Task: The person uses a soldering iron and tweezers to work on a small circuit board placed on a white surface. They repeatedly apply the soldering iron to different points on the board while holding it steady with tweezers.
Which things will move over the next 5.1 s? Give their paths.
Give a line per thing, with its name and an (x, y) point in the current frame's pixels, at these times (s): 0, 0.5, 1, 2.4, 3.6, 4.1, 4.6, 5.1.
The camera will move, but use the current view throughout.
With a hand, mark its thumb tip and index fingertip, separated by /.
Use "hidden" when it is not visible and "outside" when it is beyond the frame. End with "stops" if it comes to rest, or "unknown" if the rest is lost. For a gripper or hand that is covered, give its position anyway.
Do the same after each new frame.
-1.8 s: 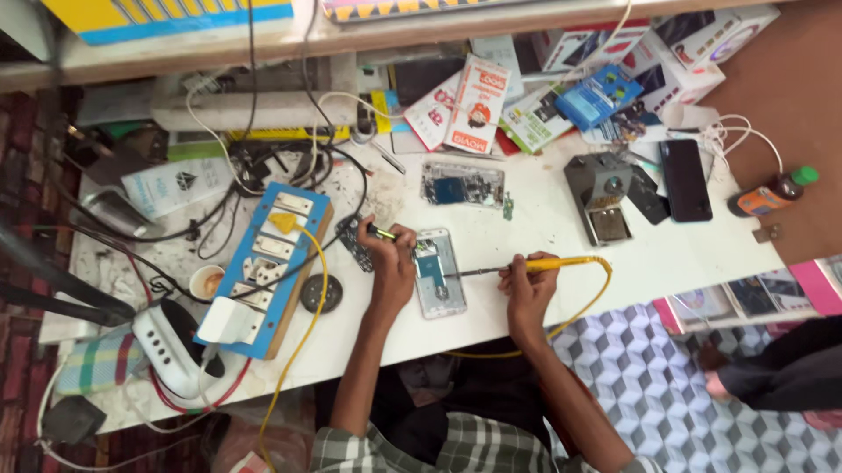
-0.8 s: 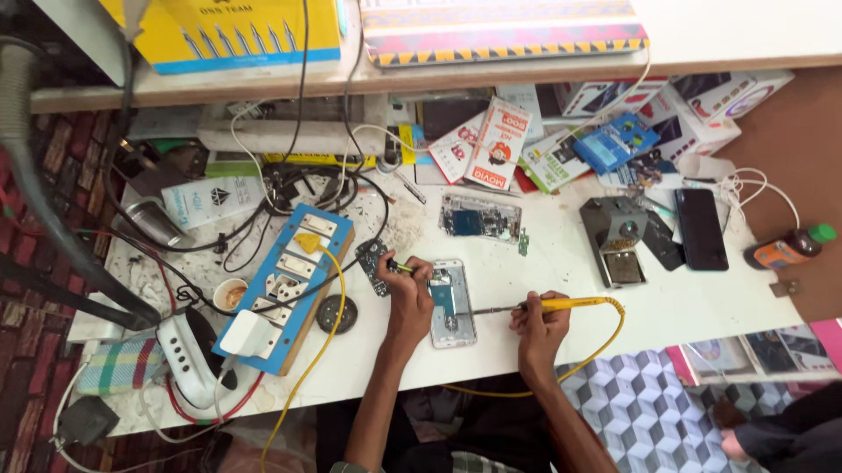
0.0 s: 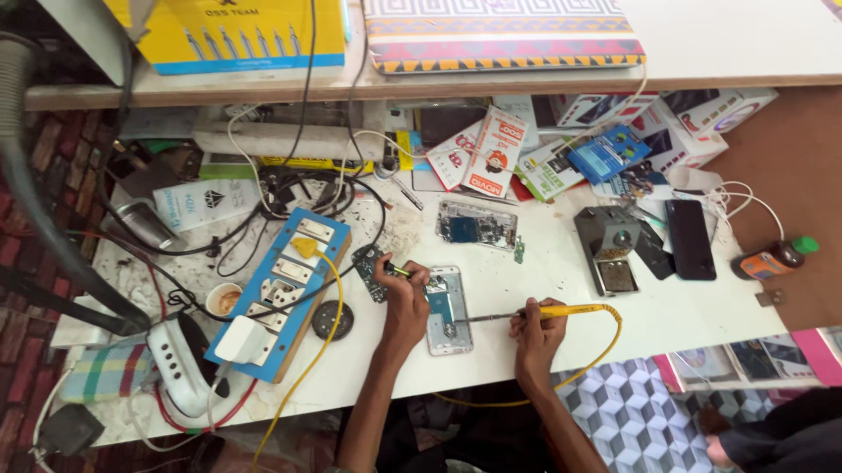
yellow soldering iron: (547, 311) (543, 313) (549, 316) (553, 320) (543, 312) (544, 304) (533, 302) (534, 298)
right hand: (533, 301)/(539, 303) (534, 301)/(535, 307) (533, 305)/(541, 308) (538, 306)/(552, 308) (530, 302)/(535, 302) (531, 291)/(535, 295) (521, 291)/(524, 297) (521, 285)/(522, 292)

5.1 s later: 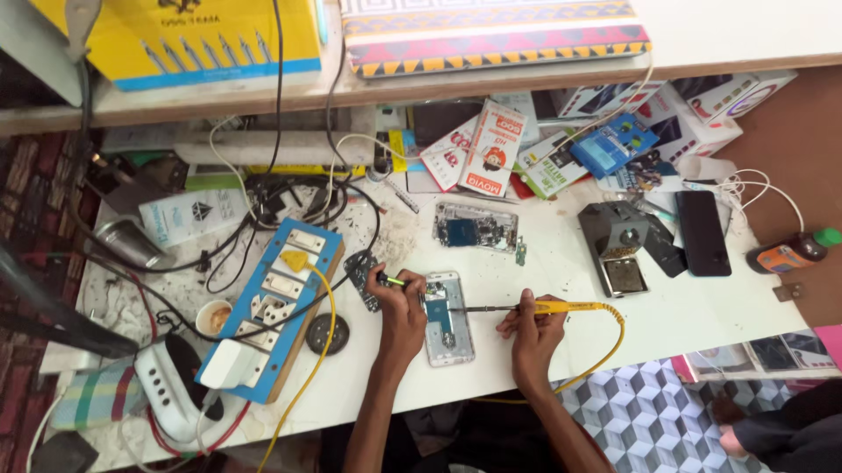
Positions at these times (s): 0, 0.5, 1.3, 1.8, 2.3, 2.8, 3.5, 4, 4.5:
yellow soldering iron: (542, 306) (542, 306) (545, 313) (560, 314) (547, 321) (554, 311) (537, 308) stops
left hand: (412, 281)/(395, 265) (414, 280)/(396, 264) (412, 283)/(395, 262) (411, 280)/(389, 256) (400, 269)/(379, 257) (402, 274)/(382, 262) (405, 266)/(391, 255) (398, 275)/(383, 264) (397, 278)/(382, 266)
right hand: (529, 293)/(529, 299) (528, 293)/(532, 302) (532, 298)/(536, 307) (553, 301)/(546, 311) (534, 307)/(535, 312) (543, 300)/(540, 304) (522, 294)/(524, 298) (517, 301)/(520, 303) (514, 296)/(522, 295)

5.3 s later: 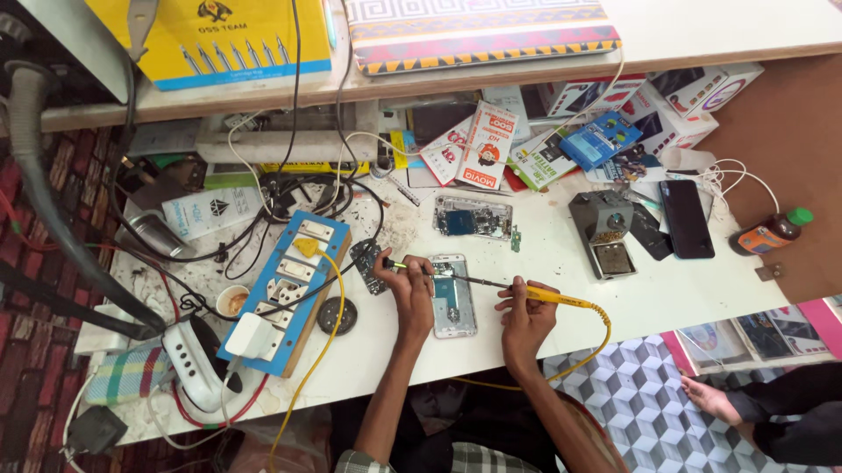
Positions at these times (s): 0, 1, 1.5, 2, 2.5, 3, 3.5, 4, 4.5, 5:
left hand: (413, 260)/(400, 249) (414, 250)/(403, 239) (423, 254)/(410, 241) (420, 256)/(407, 244) (420, 256)/(407, 241) (418, 257)/(404, 245) (427, 262)/(412, 248) (432, 266)/(414, 246) (423, 277)/(414, 251) (425, 272)/(414, 257)

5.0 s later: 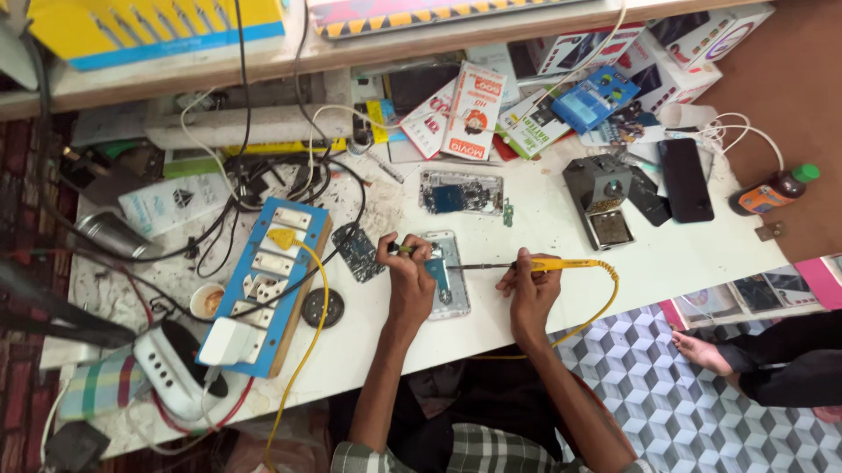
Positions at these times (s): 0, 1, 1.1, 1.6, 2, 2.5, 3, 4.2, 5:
left hand: (418, 252)/(405, 237) (417, 250)/(403, 236) (417, 251)/(404, 237) (416, 252)/(403, 237) (418, 255)/(405, 243) (418, 251)/(404, 237) (419, 250)/(401, 236) (418, 252)/(402, 242) (414, 254)/(418, 248)
right hand: (525, 252)/(526, 258) (542, 256)/(542, 261) (542, 257)/(540, 261) (530, 252)/(528, 259) stops

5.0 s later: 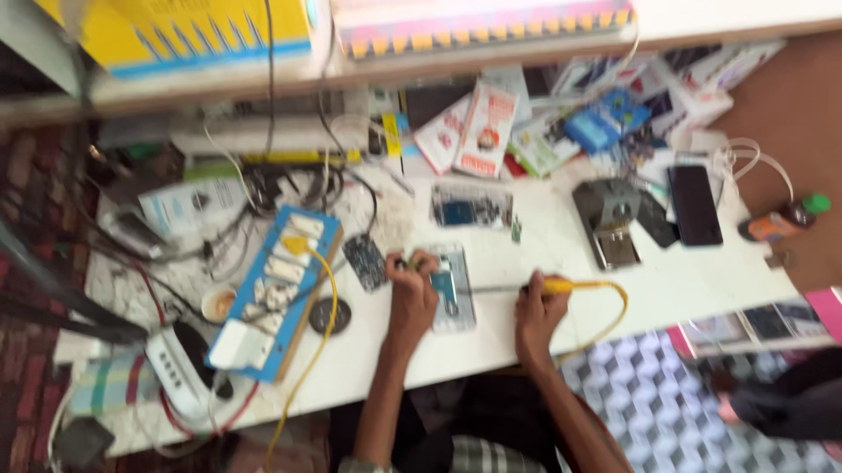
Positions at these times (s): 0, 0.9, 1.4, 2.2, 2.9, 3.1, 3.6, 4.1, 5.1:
left hand: (420, 271)/(425, 265) (423, 270)/(409, 262) (423, 272)/(409, 259) (419, 271)/(411, 257) (422, 267)/(409, 261) (422, 268)/(408, 262) (421, 273)/(410, 264) (423, 271)/(409, 264) (415, 275)/(405, 258)

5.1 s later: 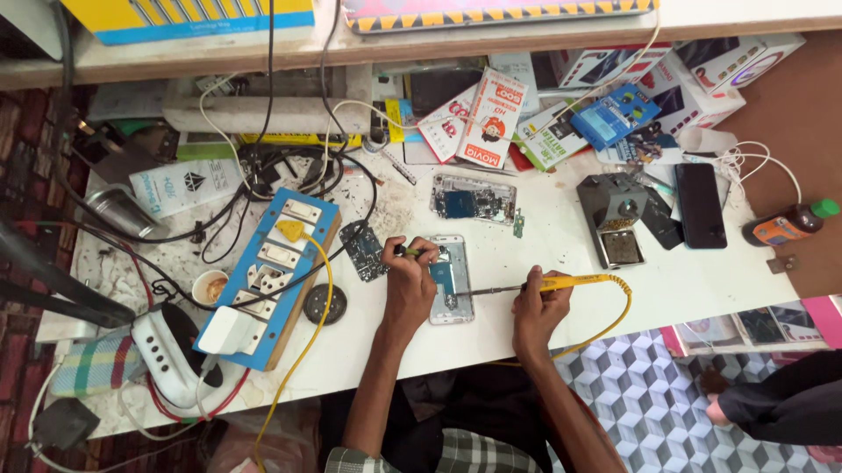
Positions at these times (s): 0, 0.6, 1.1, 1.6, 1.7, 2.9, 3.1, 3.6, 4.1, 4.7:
left hand: (417, 262)/(408, 244) (423, 256)/(411, 242) (424, 246)/(414, 233) (420, 247)/(404, 231) (413, 248)/(396, 233) (419, 252)/(400, 236) (419, 254)/(400, 239) (417, 248)/(401, 234) (432, 254)/(418, 235) (437, 255)/(426, 235)

